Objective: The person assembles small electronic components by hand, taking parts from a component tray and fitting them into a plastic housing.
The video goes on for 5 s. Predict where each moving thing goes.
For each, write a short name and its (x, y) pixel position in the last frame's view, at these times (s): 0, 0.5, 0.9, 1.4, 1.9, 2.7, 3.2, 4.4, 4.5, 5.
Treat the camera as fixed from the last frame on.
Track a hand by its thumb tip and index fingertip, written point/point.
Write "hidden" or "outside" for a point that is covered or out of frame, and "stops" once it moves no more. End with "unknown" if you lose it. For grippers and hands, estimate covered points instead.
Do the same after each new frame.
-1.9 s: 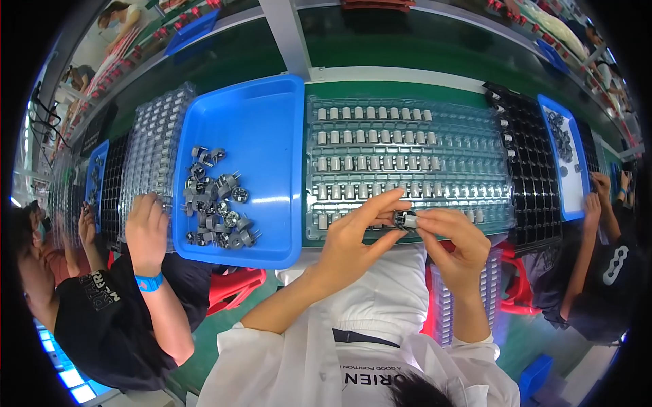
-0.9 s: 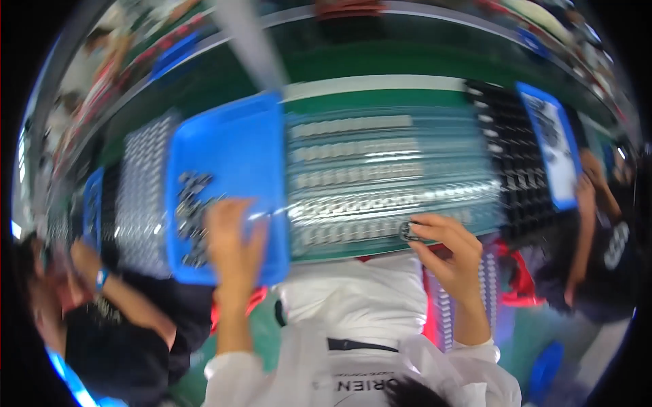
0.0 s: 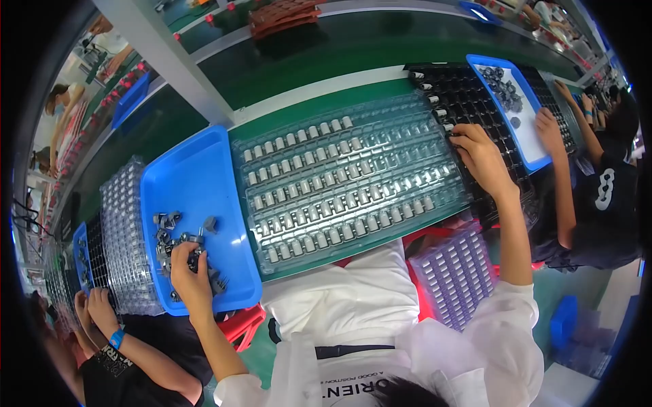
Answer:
round grey plastic housing: (195, 258) (213, 233) (254, 230) (338, 241) (339, 247) (339, 249) (354, 246) (457, 159) stops
small silver cylindrical component: hidden hidden (369, 198) (351, 237) (345, 243) (343, 247) (357, 245) (460, 158) stops
round grey plastic housing: hidden (238, 280) (238, 280) (238, 280) (238, 280) (238, 280) hidden (327, 256) (331, 255) (336, 237)
left hand: (199, 256)/(191, 247) (216, 242)/(211, 228) (261, 244)/(253, 233) (342, 258)/(330, 223) (347, 259)/(334, 222) (345, 260)/(334, 225) (277, 269)/(271, 245) (325, 266)/(327, 246) (329, 266)/(331, 246) (334, 257)/(336, 242)
right hand: (462, 152)/(455, 139) (376, 206)/(371, 186) (380, 203)/(377, 195) (370, 245)/(363, 233) (365, 247)/(357, 239) (364, 250)/(358, 244) (372, 255)/(369, 239) (421, 211)/(420, 191) (424, 212)/(423, 192) (412, 216)/(410, 204)

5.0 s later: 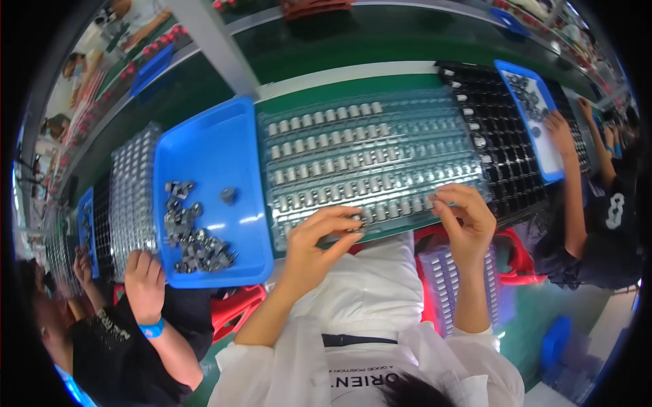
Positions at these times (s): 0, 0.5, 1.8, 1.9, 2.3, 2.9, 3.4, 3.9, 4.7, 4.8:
round grey plastic housing: (358, 219) (366, 229) (417, 218) (462, 203) (487, 175) hidden hidden hidden hidden hidden
small silver cylindrical component: (432, 200) (380, 227) (422, 218) (466, 203) (491, 175) hidden hidden hidden hidden hidden
round grey plastic housing: (228, 195) (228, 195) hidden hidden (245, 208) (251, 215) (310, 230) (326, 223) (350, 213) (361, 217)
left hand: (352, 239)/(358, 224) (365, 245)/(359, 201) (234, 210)/(235, 186) (223, 210)/(227, 191) (239, 210)/(239, 198) (249, 224)/(251, 195) (298, 232)/(302, 219) (310, 204)/(313, 190) (343, 229)/(345, 215) (352, 233)/(357, 211)
right hand: (435, 207)/(435, 195) (394, 235)/(391, 225) (426, 229)/(431, 215) (465, 216)/(472, 203) (491, 187)/(493, 177) (470, 174)/(481, 138) (439, 211)/(442, 186) (424, 201)/(429, 197) (391, 209)/(389, 193) (396, 215)/(394, 198)

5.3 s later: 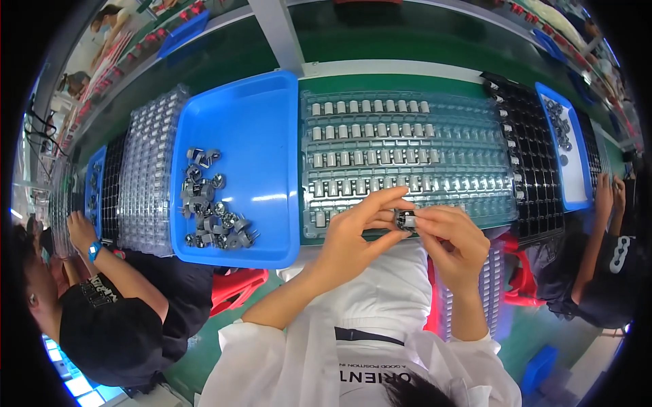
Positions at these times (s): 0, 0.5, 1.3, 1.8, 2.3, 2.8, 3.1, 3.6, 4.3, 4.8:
round grey plastic housing: (400, 218) (405, 221) (413, 227) (518, 208) stops
small silver cylindrical component: (410, 219) (411, 221) (417, 227) (521, 208) stops
round grey plastic housing: hidden hidden hidden (222, 202) (323, 211) (389, 207) (401, 214) (404, 225) (408, 228) (430, 231)
small silver cylindrical component: hidden hidden hidden hidden hidden (459, 211) (430, 216) (414, 225) (414, 228) (434, 231)
left hand: (399, 236)/(402, 187) (403, 237)/(408, 190) (244, 223)/(239, 211) (219, 208)/(217, 198) (318, 223)/(319, 204) (383, 217)/(393, 204) (394, 229)/(404, 216) (402, 240)/(405, 194) (404, 242)/(410, 198) (293, 221)/(284, 195)
right hand: (419, 230)/(419, 221) (421, 231)/(421, 223) (424, 244)/(432, 228) (523, 221)/(528, 211) (483, 225)/(483, 207) (458, 217)/(461, 206) (432, 230)/(434, 210) (425, 235)/(425, 224) (421, 237)/(421, 229) (426, 247)/(433, 232)

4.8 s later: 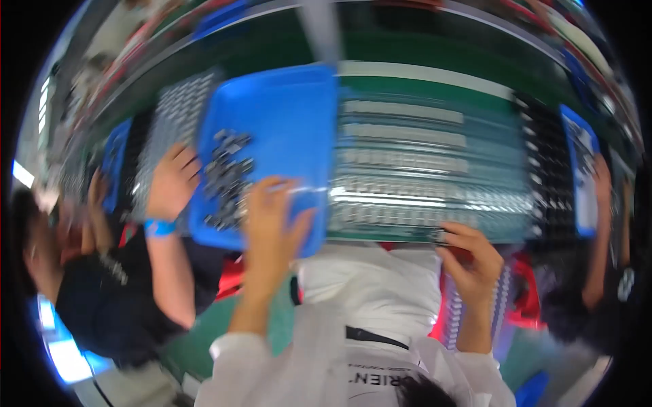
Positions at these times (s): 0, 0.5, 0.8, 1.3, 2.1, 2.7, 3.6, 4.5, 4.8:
round grey plastic housing: (438, 236) (530, 240) (523, 236) (528, 239) stops
small silver cylindrical component: (442, 236) (533, 240) stops
round grey plastic housing: hidden (232, 183) (278, 187) (401, 216) (418, 213) (416, 227) (402, 232) (541, 158) (532, 153)
small silver cylindrical component: hidden hidden hidden (459, 215) (446, 215) (422, 227) (406, 232) (545, 159) (535, 154)
round grey plastic housing: hidden hidden hidden hidden hidden hidden hidden (266, 161) (294, 179)
left hand: (301, 219)/(293, 192) (230, 193)/(233, 183) (267, 190)/(273, 180) (385, 227)/(392, 216) (405, 231)/(411, 210) (411, 242)/(417, 202) (365, 219)/(372, 180) (247, 154)/(254, 145) (280, 186)/(283, 163)
right hand: (433, 252)/(441, 238) (531, 250)/(537, 241) (525, 250)/(528, 240) (449, 229)/(456, 210) (442, 230)/(448, 212) (430, 236)/(430, 228) (416, 245)/(418, 231) (538, 167)/(543, 155) (530, 164)/(531, 154)

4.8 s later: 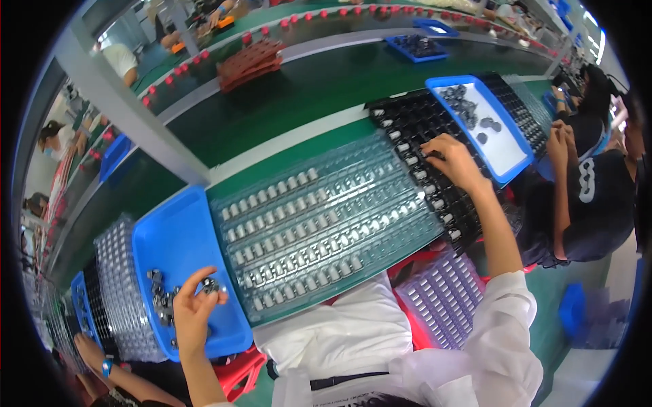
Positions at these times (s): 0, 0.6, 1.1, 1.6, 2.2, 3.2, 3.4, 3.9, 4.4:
round grey plastic housing: (211, 286) (299, 272) (302, 272) (308, 286) (306, 286) (419, 143) stops
small silver cylindrical component: hidden (336, 213) (322, 257) (313, 284) (309, 285) (422, 142) (420, 142) stops
round grey plastic housing: hidden hidden hidden hidden hidden (203, 287) (235, 282) (302, 273) (299, 272)
left hand: (213, 289)/(210, 269) (305, 282)/(305, 273) (311, 285)/(301, 259) (322, 294)/(298, 255) (318, 294)/(299, 256) (210, 290)/(207, 275) (239, 289)/(237, 273) (306, 285)/(308, 272) (305, 283)/(306, 271)
right hand: (433, 161)/(429, 153) (344, 219)/(338, 206) (337, 262)/(327, 246) (339, 283)/(328, 278) (338, 285)/(323, 277) (428, 150)/(422, 140) (411, 159)/(398, 145) (330, 227)/(326, 215) (327, 225)/(320, 218)

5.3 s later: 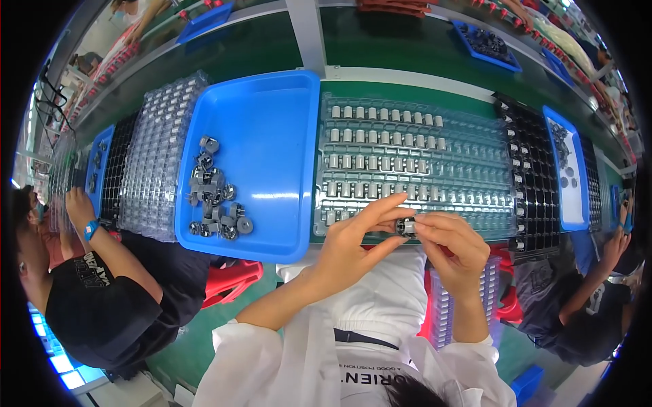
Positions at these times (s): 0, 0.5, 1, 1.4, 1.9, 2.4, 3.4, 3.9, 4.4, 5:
round grey plastic housing: (403, 226) (406, 222) (428, 222) (513, 159) (518, 138) (519, 139) hidden hidden hidden hidden
small silver cylindrical component: (410, 226) (411, 222) (432, 222) (516, 159) (521, 139) (521, 139) hidden hidden hidden hidden
round grey plastic housing: hidden hidden hidden (214, 147) (258, 159) (321, 194) (390, 200) (397, 224) (401, 227) (441, 207)
small silver cylindrical component: hidden hidden hidden hidden hidden hidden (417, 186) (407, 225) (406, 226) (445, 207)
left hand: (401, 242)/(402, 192) (402, 238)/(408, 193) (264, 156)/(261, 128) (209, 145)/(214, 140) (256, 166)/(259, 146) (312, 203)/(318, 189) (384, 217)/(391, 196) (393, 240)/(395, 191) (396, 242)/(398, 194) (223, 157)/(222, 139)
right hand: (419, 234)/(418, 226) (421, 231)/(421, 222) (430, 237)/(433, 223) (512, 169)/(516, 156) (521, 143)/(522, 133) (519, 145)/(520, 138) (426, 189)/(424, 178) (418, 235)/(417, 224) (418, 234)/(416, 227) (445, 221)/(451, 207)

